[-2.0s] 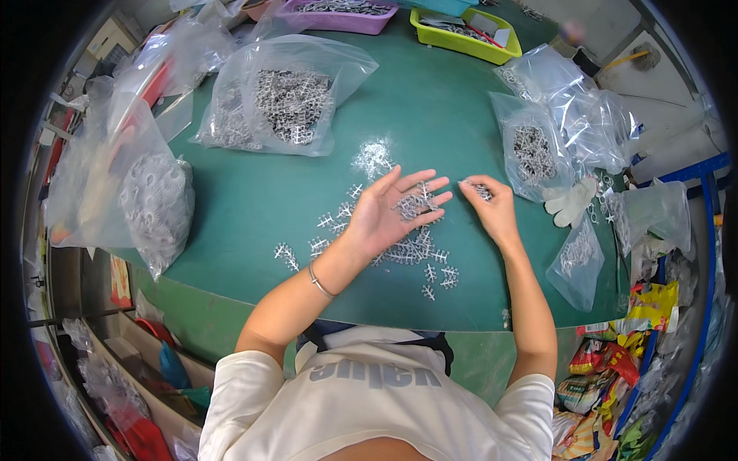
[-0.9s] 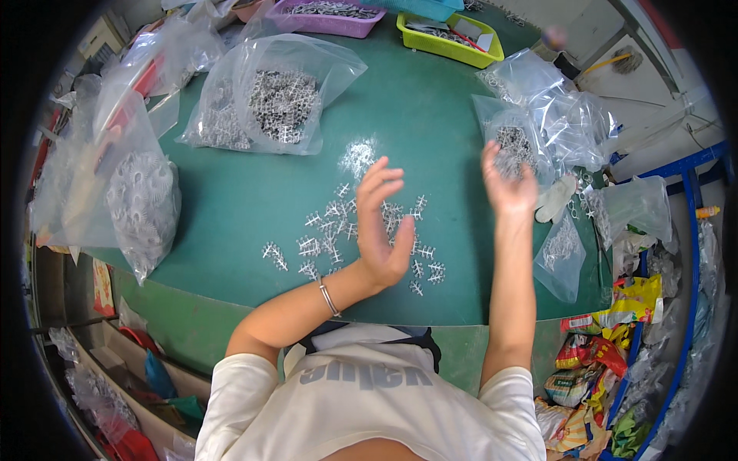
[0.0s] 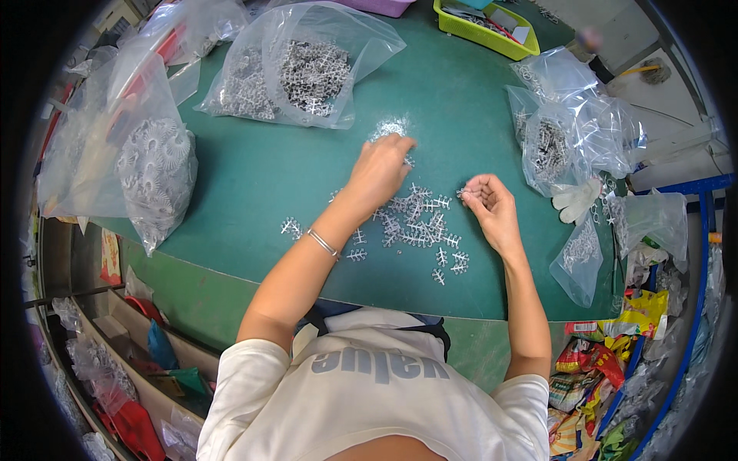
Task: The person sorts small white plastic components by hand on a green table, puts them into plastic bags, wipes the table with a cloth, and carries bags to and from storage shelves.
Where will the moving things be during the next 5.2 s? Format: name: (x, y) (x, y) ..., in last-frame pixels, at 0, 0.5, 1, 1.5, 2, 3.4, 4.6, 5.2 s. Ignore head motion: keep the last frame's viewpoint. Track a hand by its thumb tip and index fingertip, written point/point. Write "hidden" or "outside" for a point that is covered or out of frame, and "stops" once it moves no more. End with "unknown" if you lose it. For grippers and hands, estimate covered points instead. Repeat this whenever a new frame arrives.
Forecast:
handful of branch-shaped parts: (423, 232) (423, 232) (423, 232) (440, 232) (479, 216) (392, 110) (465, 263) (469, 262)
left hand: (406, 168)/(409, 157) (421, 208)/(425, 188) (410, 167)/(413, 163) (403, 229)/(416, 205) (407, 213)/(421, 193) (422, 224)/(425, 216) (416, 243)/(428, 230) (382, 169)/(399, 165)
right hand: (463, 196)/(464, 186) (463, 200)/(461, 182) (441, 213)/(448, 208) (440, 247)/(452, 216) (474, 219)/(480, 213) (375, 72)/(370, 80) (453, 272)/(467, 246) (449, 264)/(453, 246)

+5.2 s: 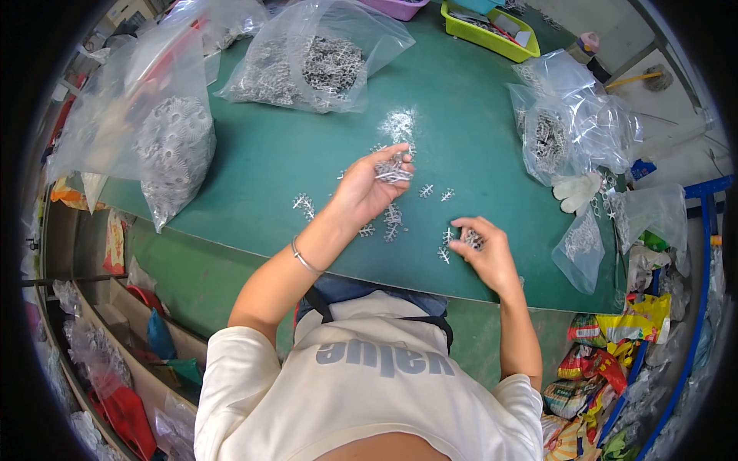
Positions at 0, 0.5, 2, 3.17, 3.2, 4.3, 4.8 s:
handful of branch-shaped parts: (473, 239) (473, 235) (453, 226) hidden hidden hidden hidden
left hand: (391, 152)/(407, 150) (378, 192)/(401, 201) (448, 226)/(457, 189) (388, 236)/(390, 209) (388, 239)/(390, 209) (394, 229)/(406, 212) (332, 209)/(340, 190)
right hand: (454, 246)/(458, 228) (453, 242)/(458, 229) (468, 219)/(453, 199) (558, 157)/(566, 151) (558, 160)/(567, 153) (488, 187)/(467, 188) (435, 182)/(431, 181)

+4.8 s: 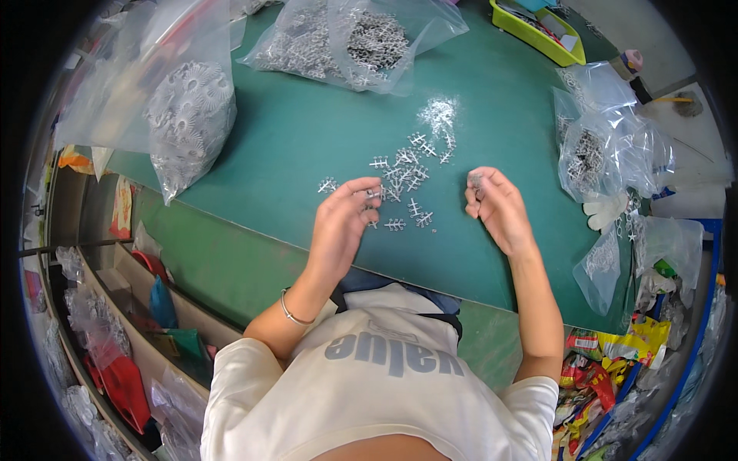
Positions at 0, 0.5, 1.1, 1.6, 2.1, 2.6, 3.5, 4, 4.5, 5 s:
handful of branch-shaped parts: (402, 175) (402, 175) (387, 176) (340, 140) (312, 169) (342, 168) (344, 175) (316, 170) (357, 194) (389, 201)
left hand: (364, 198)/(373, 178) (372, 225)/(362, 176) (378, 192)/(391, 168) (353, 144)/(350, 123) (315, 139)/(322, 130) (363, 195)/(356, 166) (351, 178)/(348, 164) (310, 144)/(328, 143) (378, 183)/(381, 172) (407, 221)/(397, 188)
right hand: (475, 182)/(470, 180) (441, 155)/(454, 141) (427, 181)/(430, 153) (459, 160)/(463, 151) (438, 189)/(448, 175) (485, 148)/(469, 157) (551, 240)/(547, 241) (601, 283)/(595, 282) (431, 232)/(442, 209) (479, 197)/(466, 193)

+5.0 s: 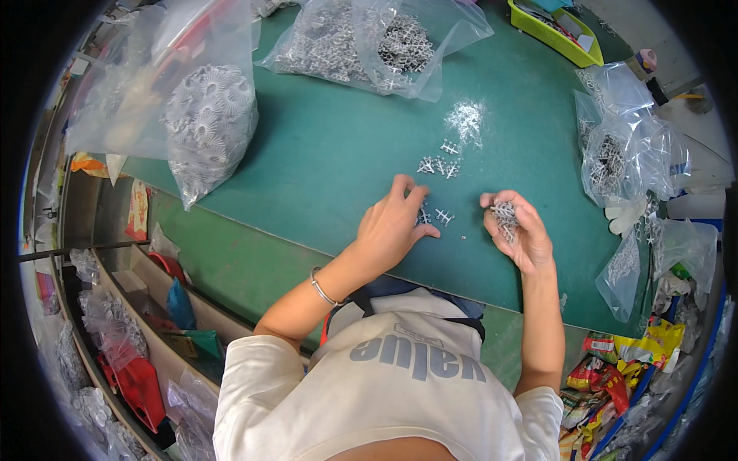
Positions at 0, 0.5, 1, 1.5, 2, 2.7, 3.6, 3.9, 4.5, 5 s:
handful of branch-shaped parts: (417, 207) (409, 194) (382, 188) (407, 214) (407, 205) (414, 211) (443, 97) (519, 167) hidden hidden
left hand: (435, 227)/(425, 194) (424, 200)/(424, 181) (375, 150)/(391, 155) (412, 176)/(437, 186) (399, 174)/(420, 170) (410, 179)/(432, 178) (438, 61)/(459, 60) (529, 134)/(539, 141) (626, 132)/(630, 142) (594, 150)/(604, 142)
right hand: (508, 204)/(495, 199) (446, 227)/(451, 208) (463, 176)/(465, 169) (449, 194)/(450, 176) (437, 187)/(429, 165) (462, 174)/(459, 170) (485, 184)/(487, 182) (480, 186)/(486, 169) (471, 179)/(482, 168) (490, 167)/(493, 156)

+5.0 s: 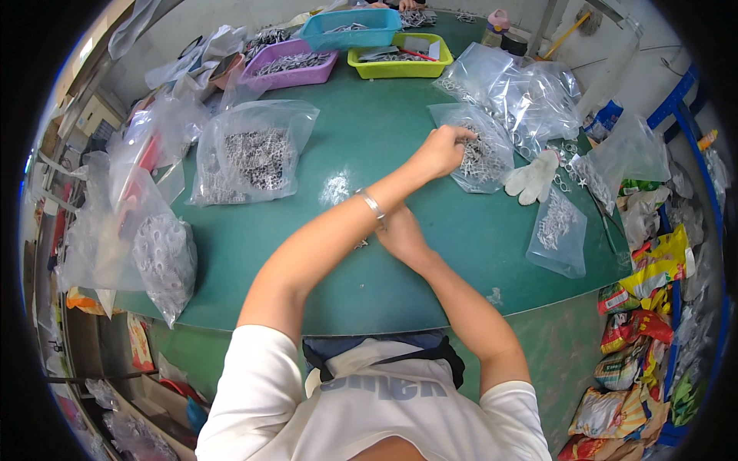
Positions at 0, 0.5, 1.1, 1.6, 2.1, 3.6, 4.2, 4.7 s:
small clear bag of white bits: (557, 230) (557, 230) (557, 230) (557, 230) (557, 230) (560, 232) (572, 231) (545, 228)
left hand: (460, 148)/(469, 134) (339, 214)/(341, 201) (352, 231)/(358, 232) (324, 220)/(327, 218) (334, 242)/(325, 223) (436, 202)/(444, 191) (435, 220)/(442, 207) (474, 225)/(473, 195)
right hand: (375, 217)/(374, 207) (368, 239)/(365, 224) (367, 229)/(363, 223) (383, 203)/(377, 200) (343, 222)/(339, 212) (566, 266)/(568, 256) (585, 256)/(581, 253) (582, 198)/(586, 198)

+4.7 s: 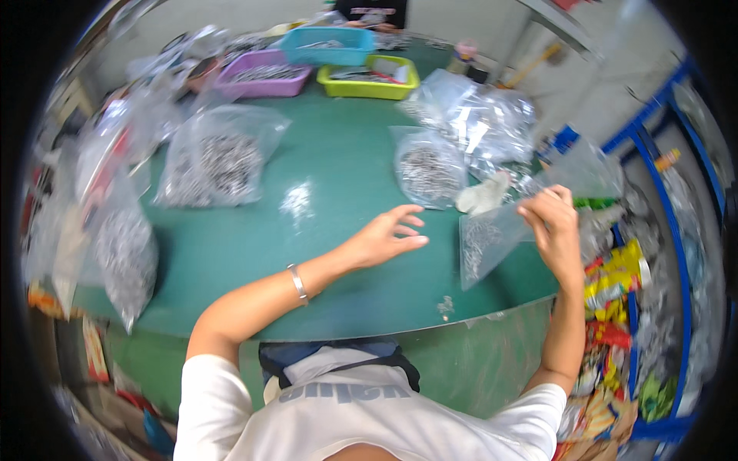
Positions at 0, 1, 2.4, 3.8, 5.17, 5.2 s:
small clear bag of white bits: (489, 240) outside hidden hidden hidden hidden
medium clear bag of branch-shaped parts: (429, 171) hidden hidden (420, 153) (212, 421) (201, 422)
left hand: (422, 240)/(421, 212) (200, 459)/(205, 447) outside (397, 156)/(388, 168) (136, 397)/(146, 397) (133, 410)/(143, 408)
right hand: (524, 212)/(528, 211) (190, 441)/(184, 454) (209, 385)/(202, 387) (457, 134)/(450, 131) (161, 281)/(138, 282) (145, 300)/(123, 301)

